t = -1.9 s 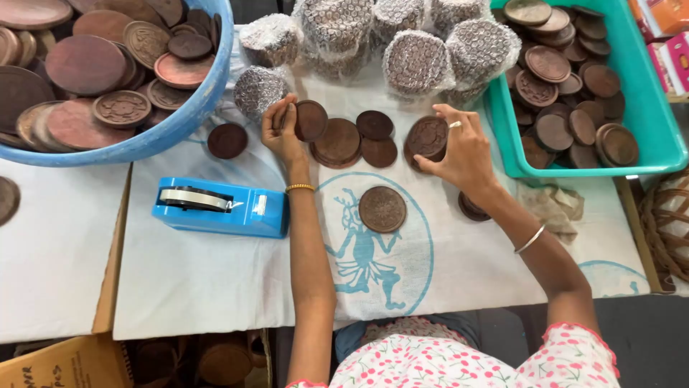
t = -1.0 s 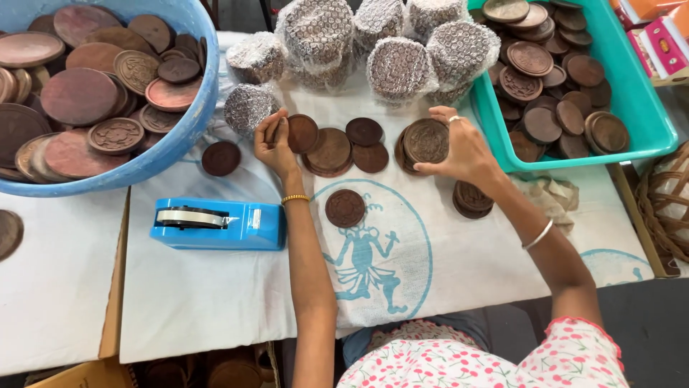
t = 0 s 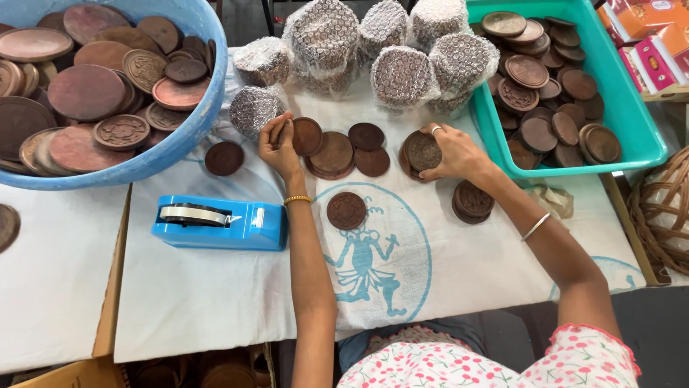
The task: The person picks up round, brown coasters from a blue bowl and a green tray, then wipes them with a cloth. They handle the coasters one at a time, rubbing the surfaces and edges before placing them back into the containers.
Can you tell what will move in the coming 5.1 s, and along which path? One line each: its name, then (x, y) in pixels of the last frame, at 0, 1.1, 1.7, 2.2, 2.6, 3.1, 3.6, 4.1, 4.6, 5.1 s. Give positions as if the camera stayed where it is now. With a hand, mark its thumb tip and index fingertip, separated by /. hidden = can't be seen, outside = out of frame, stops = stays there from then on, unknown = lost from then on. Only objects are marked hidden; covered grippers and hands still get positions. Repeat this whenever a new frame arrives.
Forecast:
grey-brown carved coaster: (423, 151) (430, 151) (386, 202) (384, 210) (384, 210) (384, 210) (384, 210) (384, 210) (384, 210) (374, 212)
small reddish-brown coaster: (306, 136) (305, 136) (298, 139) (299, 138) (302, 141) (304, 141) (304, 141) (308, 142) (312, 149) (327, 157)
brown carved coaster: (332, 152) (332, 152) (332, 152) (325, 154) (425, 128) (430, 152) (433, 150) (433, 158) (404, 215) (432, 215)
left hand: (289, 122)/(282, 117) (289, 120)/(282, 117) (283, 123)/(274, 118) (281, 122)/(273, 119) (285, 125)/(275, 122) (286, 124)/(277, 121) (288, 125)/(278, 122) (292, 124)/(284, 121) (297, 130)/(301, 123) (312, 136)/(314, 129)
right hand: (421, 179)/(426, 130) (425, 177)/(437, 125) (391, 231)/(376, 178) (332, 177)/(317, 122) (422, 145)/(450, 132) (422, 178)/(451, 167) (424, 176)/(448, 160) (416, 182)/(447, 143) (408, 247)/(397, 190) (380, 239)/(359, 187)

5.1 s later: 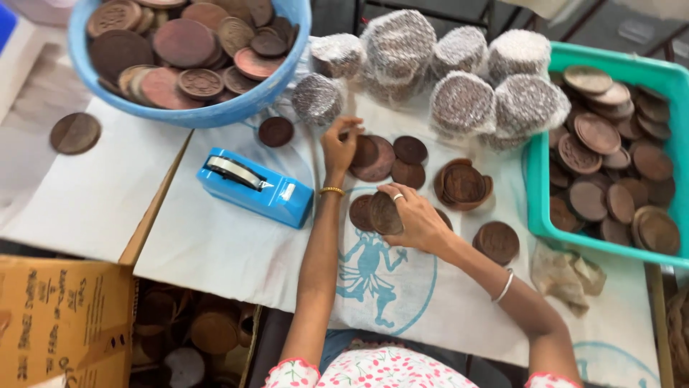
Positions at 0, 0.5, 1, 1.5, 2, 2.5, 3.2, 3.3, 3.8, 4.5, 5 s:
grey-brown carved coaster: (385, 212) (469, 138) outside outside outside outside (387, 190) (385, 180) (384, 182) (398, 197) (398, 197)
small reddish-brown coaster: (364, 151) (377, 160) (460, 183) (457, 186) (460, 179) (389, 179) hidden hidden hidden (387, 169) (387, 169)
dark brown carved coaster: (362, 212) (362, 212) (362, 212) (362, 212) (362, 212) (362, 212) (362, 212) (362, 212) (362, 212) (428, 172) (396, 194)
left hand: (356, 127)/(360, 121) (381, 179)/(383, 138) (460, 205)/(476, 159) (441, 208)/(473, 167) (455, 197)/(489, 163) (396, 188)/(409, 144) (202, 63)/(188, 35) (207, 56)/(193, 28) (276, 66)/(274, 39) (384, 148)/(387, 139) (372, 151)/(374, 145)
right hand: (386, 242)/(382, 186) (438, 161)/(494, 110) (629, 184)/outside (651, 191)/outside (657, 194)/outside (648, 192)/outside (383, 214)/(390, 159) (379, 208)/(389, 153) (388, 237)/(361, 206) (421, 200)/(416, 150) (402, 220)/(390, 165)

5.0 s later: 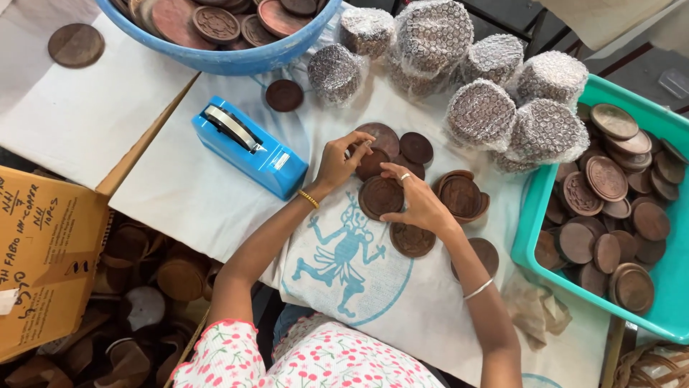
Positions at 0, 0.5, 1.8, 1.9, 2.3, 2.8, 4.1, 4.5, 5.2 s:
dark brown carved coaster: (381, 195) (444, 187) (392, 199) (393, 197) (395, 198) (395, 195) (396, 200) (394, 200) (389, 189)
left hand: (369, 145)/(373, 138) (369, 148)/(373, 142) (375, 137)/(378, 127) (355, 76)/(358, 68) (286, 18)/outside outside outside outside outside
right hand: (381, 222)/(383, 163) (430, 211)/(449, 156) (385, 215)/(397, 171) (385, 214)/(398, 171) (385, 215)/(399, 175) (386, 216)/(400, 176) (385, 221)/(400, 181) (384, 221)/(398, 180) (376, 215)/(392, 173)

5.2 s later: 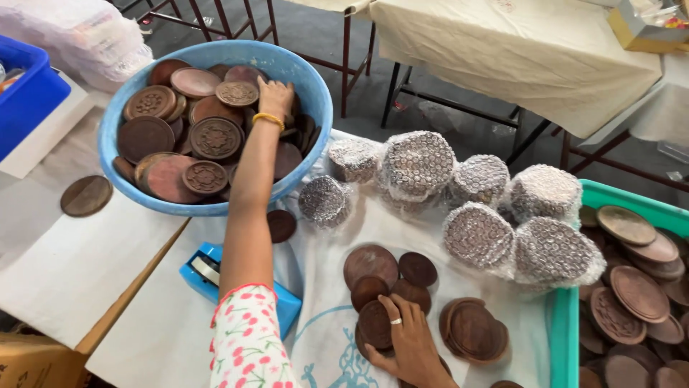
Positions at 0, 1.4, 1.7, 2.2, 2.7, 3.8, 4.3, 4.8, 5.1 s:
grey-brown carved coaster: hidden hidden hidden (376, 366) (376, 366) (480, 367) (479, 368) (482, 369) outside
dark brown carved coaster: (377, 323) (378, 337) (379, 341) (422, 337) (463, 361) (414, 371) stops
left hand: (290, 115)/(287, 84) (459, 364)/(525, 316) (456, 360)/(513, 321) (485, 386)/(535, 342) outside/(431, 348) (395, 346)/(397, 263) (413, 364)/(421, 284) outside (439, 331)/(449, 309)
right hand: (368, 348)/(384, 296) (365, 352)/(389, 298) (367, 354)/(391, 299) (405, 354)/(430, 309) (452, 379)/(471, 323) outside/(497, 325) outside/(494, 327) (468, 382)/(496, 327) (462, 366)/(495, 333)

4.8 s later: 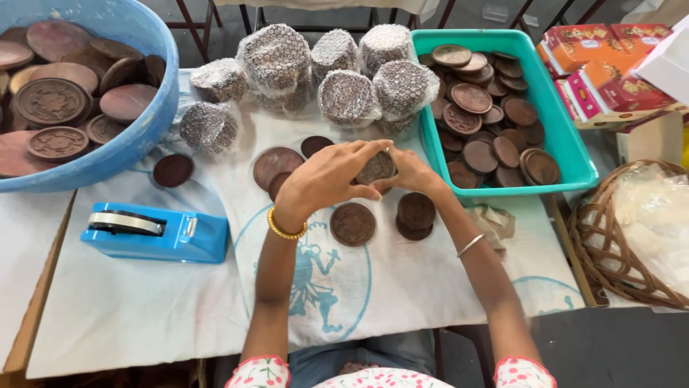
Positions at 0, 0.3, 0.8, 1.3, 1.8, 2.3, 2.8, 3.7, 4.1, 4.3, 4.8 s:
small reddish-brown coaster: (281, 185) (279, 184) (277, 182) (270, 181) (254, 164) (442, 133) hidden hidden hidden hidden hidden
brown carved coaster: (352, 224) (352, 224) (336, 207) (319, 169) (418, 91) hidden hidden hidden hidden hidden hidden
dark brown carved coaster: (324, 176) (324, 176) (324, 176) (371, 142) (412, 112) hidden hidden hidden hidden hidden hidden
large pinkish-brown coaster: (278, 168) (278, 168) (278, 168) (278, 168) (267, 168) (457, 138) (515, 152) stops
small very dark coaster: (317, 147) (317, 147) (317, 147) (317, 147) (317, 147) (317, 147) (317, 147) (309, 124) (339, 128) (369, 137) hidden
pair of stacked dark coasters: (416, 214) (416, 214) (416, 214) (416, 214) (416, 214) (416, 214) (416, 214) (496, 125) (442, 164) stops
left hand: (380, 202)/(385, 138) (335, 153)/(335, 134) (287, 149)/(262, 140) (292, 184)/(267, 130) (272, 149)/(250, 144) (453, 103)/(441, 98) (316, 81)/(309, 89) (309, 121)/(301, 112) (327, 125)/(326, 116) (341, 132)/(350, 123) (338, 170)/(320, 110)
right hand: (375, 192)/(379, 149) (361, 171)/(372, 137) (347, 237)/(325, 180) (320, 201)/(311, 139) (400, 102)/(431, 80) (549, 80)/(589, 80) (410, 142)/(419, 115) (483, 125)/(511, 105) (371, 143)/(390, 97) (369, 137)/(376, 114) (425, 105)/(463, 71)

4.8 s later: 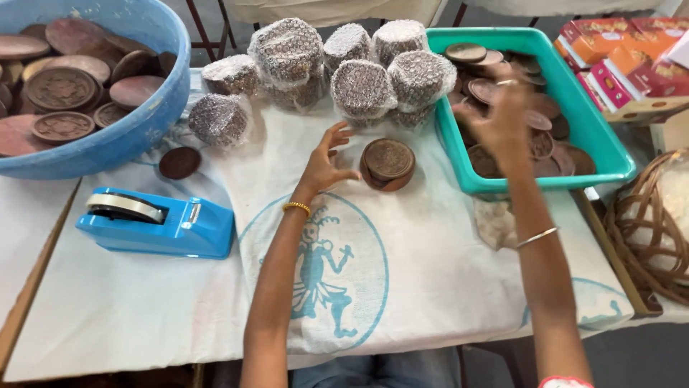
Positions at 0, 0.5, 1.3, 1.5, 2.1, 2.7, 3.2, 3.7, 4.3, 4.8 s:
grey-brown carved coaster: (389, 158) (378, 157) (424, 126) (428, 130) (439, 193) (462, 211) (487, 235) stops
brown floral carved coaster: hidden hidden (404, 140) (406, 144) (348, 122) (352, 133) (352, 132) (324, 130) (352, 146) (362, 148)
dark brown round coaster: hidden hidden (412, 135) (414, 138) (431, 197) (437, 200) stops
reddish-brown round coaster: hidden hidden (419, 131) (422, 134) (435, 196) (449, 214) (460, 221) stops
stained beige cloth: (496, 223) (496, 223) (496, 223) (496, 223) (496, 223) (496, 223) (496, 223) (521, 205) (362, 134) (384, 123)
left hand: (364, 180)/(346, 122) (384, 202)/(366, 128) (391, 191)/(370, 123) (391, 145)/(400, 112) (338, 124)/(352, 108) (349, 130)/(354, 118) (346, 129)/(352, 115) (309, 130)/(315, 109) (325, 131)/(364, 127) (342, 142)/(370, 134)
right hand: (453, 112)/(491, 77) (383, 187)/(396, 129) (416, 169)/(410, 107) (418, 175)/(410, 105) (434, 227)/(433, 168) (450, 246)/(467, 187) (493, 235)/(515, 195) (541, 218)/(556, 213) (379, 145)/(357, 134) (376, 144)/(376, 135)

